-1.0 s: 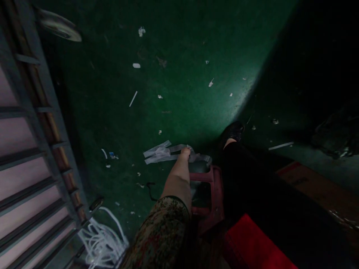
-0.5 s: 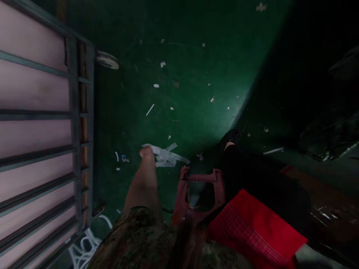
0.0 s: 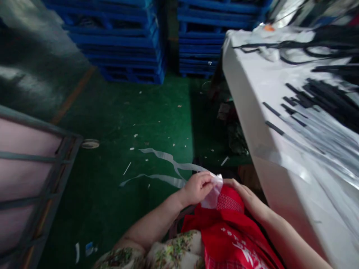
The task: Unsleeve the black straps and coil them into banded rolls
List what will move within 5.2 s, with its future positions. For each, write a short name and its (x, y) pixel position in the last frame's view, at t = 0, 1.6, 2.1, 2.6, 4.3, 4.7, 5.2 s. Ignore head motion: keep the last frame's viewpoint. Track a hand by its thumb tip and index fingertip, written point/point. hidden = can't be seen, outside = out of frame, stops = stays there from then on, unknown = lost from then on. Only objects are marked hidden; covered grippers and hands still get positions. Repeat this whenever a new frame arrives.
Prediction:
clear plastic sleeves: (194, 176) (281, 217) (303, 238) (309, 215) hidden (278, 181) (315, 238)
left hand: (213, 182)/(213, 188) (312, 222)/(284, 209) (353, 257)/(310, 233) (350, 211)/(315, 199) unknown

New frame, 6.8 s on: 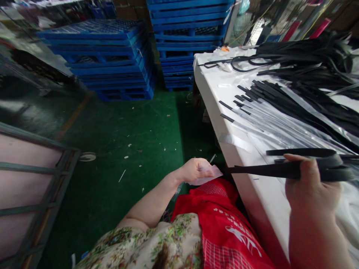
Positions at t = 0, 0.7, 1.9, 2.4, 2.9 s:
clear plastic sleeves: (209, 175) (215, 173) (220, 171) (224, 176) (218, 189)
pair of black straps: (297, 164) (270, 159) (291, 169) (282, 165) (285, 157)
left hand: (216, 176)/(212, 171) (227, 175)/(220, 173) (230, 188)/(215, 183) (234, 192)/(222, 191) (236, 180)/(228, 192)
right hand: (306, 159)/(286, 159) (224, 173)/(222, 182) (312, 167)/(273, 172) (264, 165)/(248, 172) (240, 166)/(232, 171)

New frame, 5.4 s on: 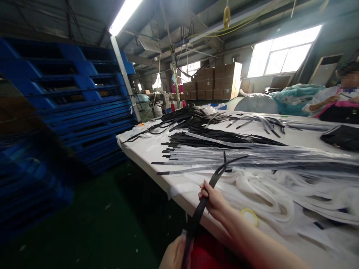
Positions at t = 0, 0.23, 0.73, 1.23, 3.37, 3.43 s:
clear plastic sleeves: (186, 250) (191, 248) (173, 258) (192, 205) (337, 166) (346, 164)
pair of black straps: (203, 203) (204, 203) (190, 180) (205, 141) (337, 168) (346, 166)
left hand: (184, 234)/(192, 251) (189, 229)/(195, 245) (184, 178)/(193, 190) (202, 128)/(208, 146) (210, 157)/(205, 154) (213, 161)/(209, 157)
right hand: (203, 181)/(202, 189) (196, 192)/(195, 201) (187, 139)/(186, 149) (198, 74)/(206, 93) unknown

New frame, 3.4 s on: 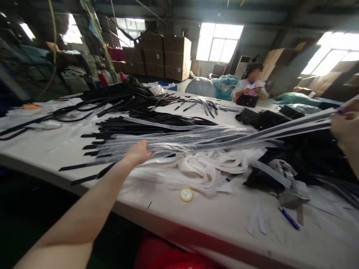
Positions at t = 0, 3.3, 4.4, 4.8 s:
clear plastic sleeves: (241, 140) outside outside outside
pair of black straps: (241, 141) outside outside outside
left hand: (150, 153)/(146, 148) outside (278, 263)/outside unknown

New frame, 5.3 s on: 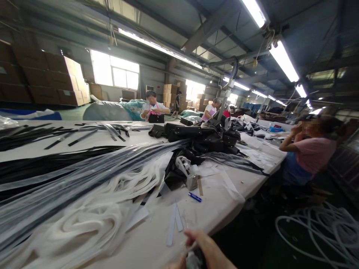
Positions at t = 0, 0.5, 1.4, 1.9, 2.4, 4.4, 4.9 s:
clear plastic sleeves: (195, 259) (202, 252) (172, 220) (160, 235) (183, 243) outside outside
pair of black straps: (195, 259) (202, 252) (169, 218) (160, 241) (183, 243) outside outside
right hand: (192, 268)/(185, 242) (208, 265)/(201, 246) outside outside (192, 246)/(190, 224) unknown

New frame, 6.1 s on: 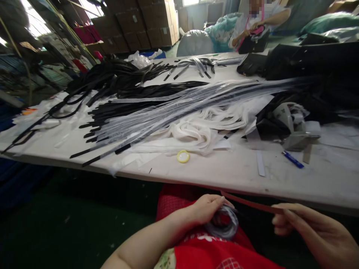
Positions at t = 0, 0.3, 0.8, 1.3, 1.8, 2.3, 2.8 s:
clear plastic sleeves: (225, 223) (224, 227) (226, 221) (226, 218) (230, 224) (241, 231) (237, 228)
pair of black straps: (225, 223) (224, 227) (226, 221) (226, 218) (230, 224) (241, 231) (237, 228)
white paper strip: (252, 203) (257, 222) (250, 219) (230, 219) (233, 209) (243, 216) (239, 208)
left hand: (227, 197)/(233, 208) (228, 196)/(234, 207) (230, 195)/(237, 206) (228, 197)/(236, 205) (234, 203)/(239, 207) (245, 223)/(244, 231) (238, 212)/(236, 218)
right hand: (283, 211)/(271, 206) (287, 222)/(273, 218) (260, 222)/(259, 217) (248, 230)/(236, 232) (244, 223)/(232, 217) (243, 199)/(238, 202) (240, 203)/(237, 210)

